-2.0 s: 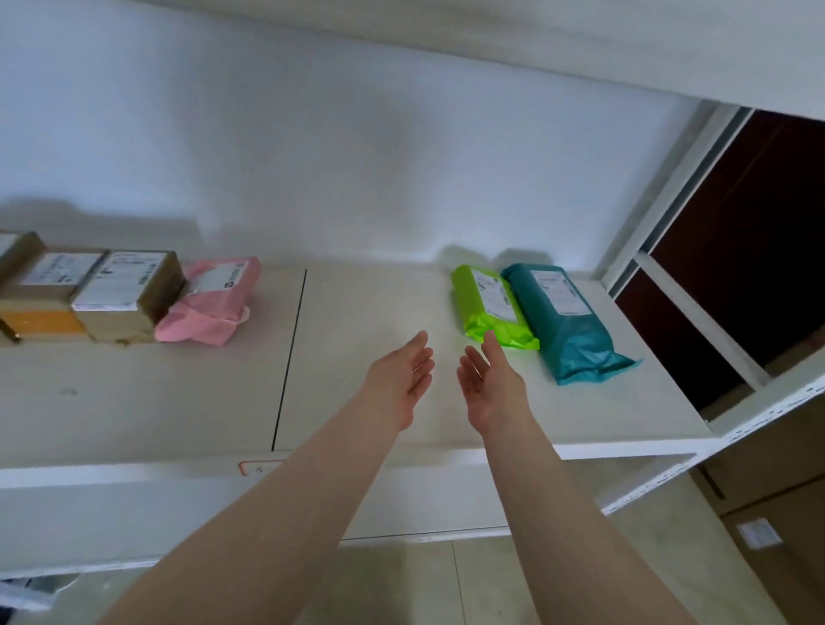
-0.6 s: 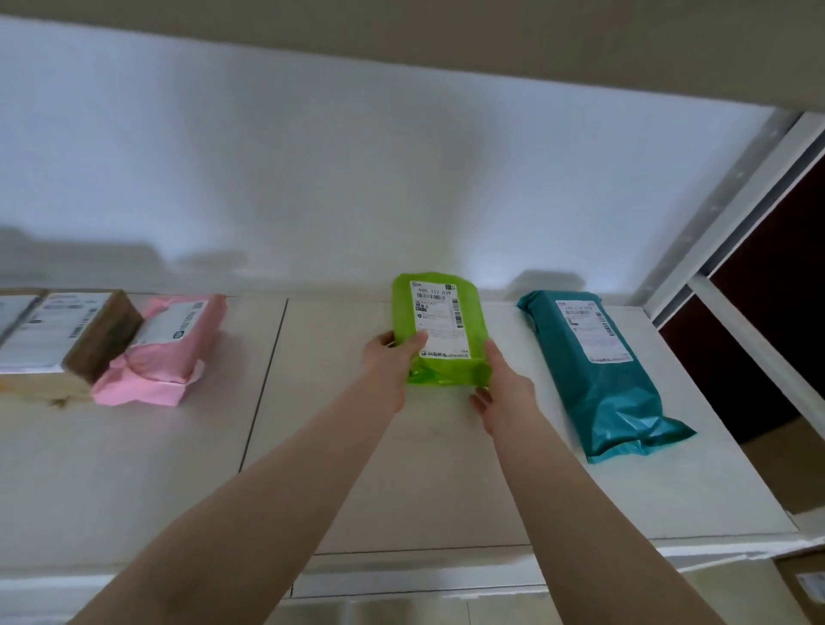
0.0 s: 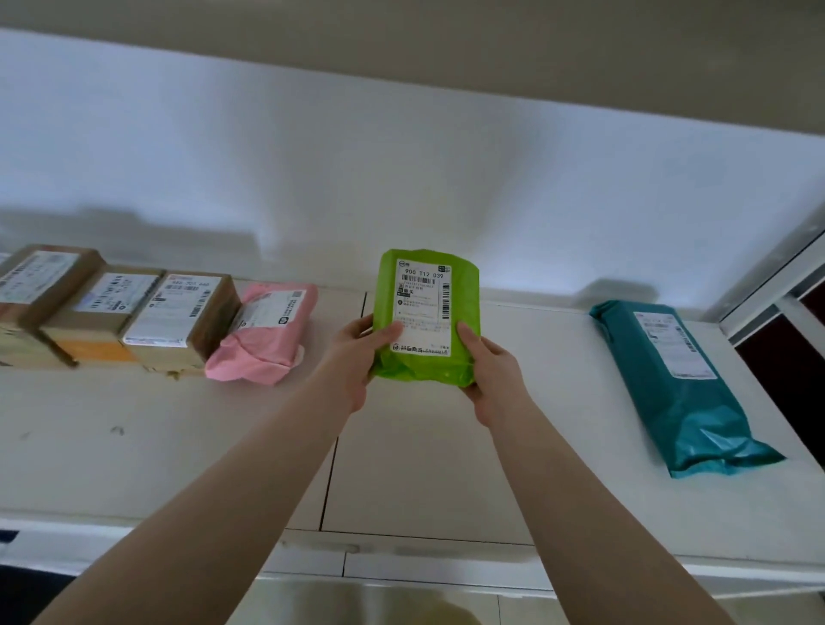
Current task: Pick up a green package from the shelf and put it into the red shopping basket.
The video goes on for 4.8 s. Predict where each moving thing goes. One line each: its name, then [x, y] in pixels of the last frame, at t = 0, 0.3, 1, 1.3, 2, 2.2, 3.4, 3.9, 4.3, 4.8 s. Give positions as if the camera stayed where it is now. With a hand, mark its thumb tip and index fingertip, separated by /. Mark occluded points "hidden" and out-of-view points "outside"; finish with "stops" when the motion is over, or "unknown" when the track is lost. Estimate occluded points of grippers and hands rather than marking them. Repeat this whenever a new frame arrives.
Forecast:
lime green mailer package: [427, 317] [412, 310] [383, 315] [386, 324] [391, 324] [392, 326] [367, 344] stops
left hand: [401, 330]/[389, 319] [383, 330]/[378, 311] [347, 331]/[343, 318] [352, 338]/[346, 319] [350, 344]/[348, 320] [351, 344]/[349, 321] [338, 358]/[333, 373] [347, 352]/[341, 370] [352, 353]/[316, 377] [408, 355]/[400, 372]
right hand: [455, 327]/[450, 335] [439, 322]/[434, 323] [413, 336]/[407, 327] [412, 340]/[409, 327] [416, 343]/[413, 325] [417, 342]/[414, 325] [386, 344]/[397, 347] [386, 338]/[401, 343] [391, 341]/[419, 339] [417, 331]/[428, 337]

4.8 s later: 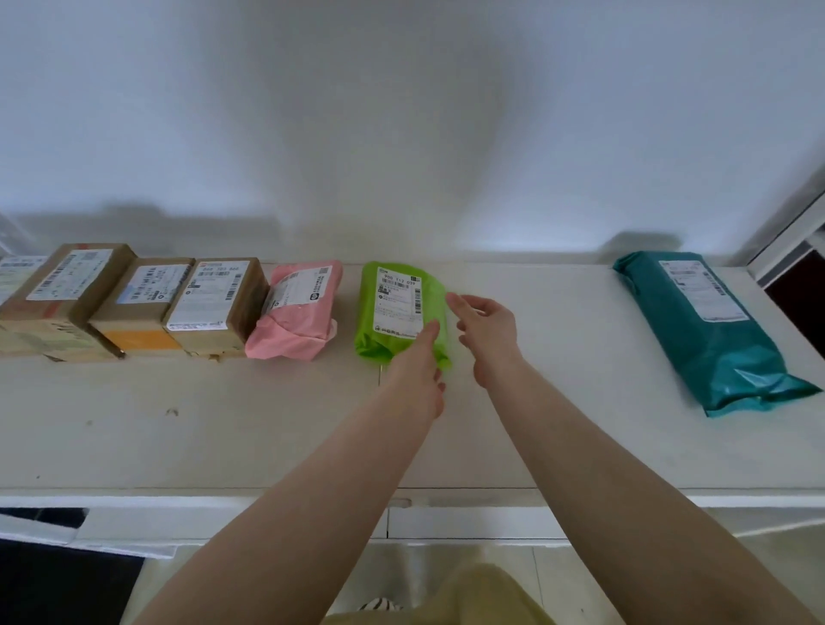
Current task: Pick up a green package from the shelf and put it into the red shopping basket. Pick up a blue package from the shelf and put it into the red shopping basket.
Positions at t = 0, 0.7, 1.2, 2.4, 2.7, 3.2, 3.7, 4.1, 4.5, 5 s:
teal blue mailer package: [708, 330] [708, 330] [719, 333] [649, 315] [626, 327] [550, 357] outside outside outside outside
left hand: [441, 318]/[432, 337] [706, 316]/[663, 343] [739, 308]/[701, 333] [653, 329]/[640, 332] [623, 345]/[621, 354] [555, 404]/[535, 398] outside outside outside outside
right hand: [446, 295]/[456, 302] [739, 283]/[739, 293] [756, 312]/[755, 333] [686, 333]/[693, 317] [662, 350]/[672, 332] [602, 417]/[655, 413] outside outside outside outside

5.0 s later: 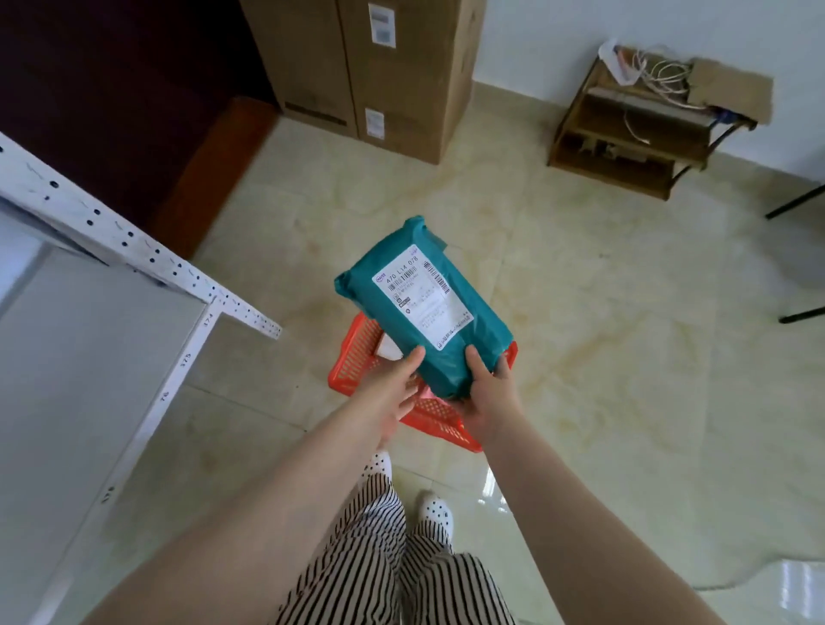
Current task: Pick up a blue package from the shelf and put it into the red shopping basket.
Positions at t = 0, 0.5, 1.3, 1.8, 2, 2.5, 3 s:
teal blue mailer package: [424, 307] [458, 361] [459, 377] stops
left hand: [426, 350]/[424, 363] [449, 386]/[433, 367] [443, 394]/[436, 379] [441, 387]/[435, 377] stops
right hand: [462, 349]/[472, 337] [449, 393]/[462, 398] [461, 398]/[458, 411] [453, 398]/[451, 409] [451, 401]/[451, 408] [459, 389]/[455, 403] [458, 390]/[455, 405]

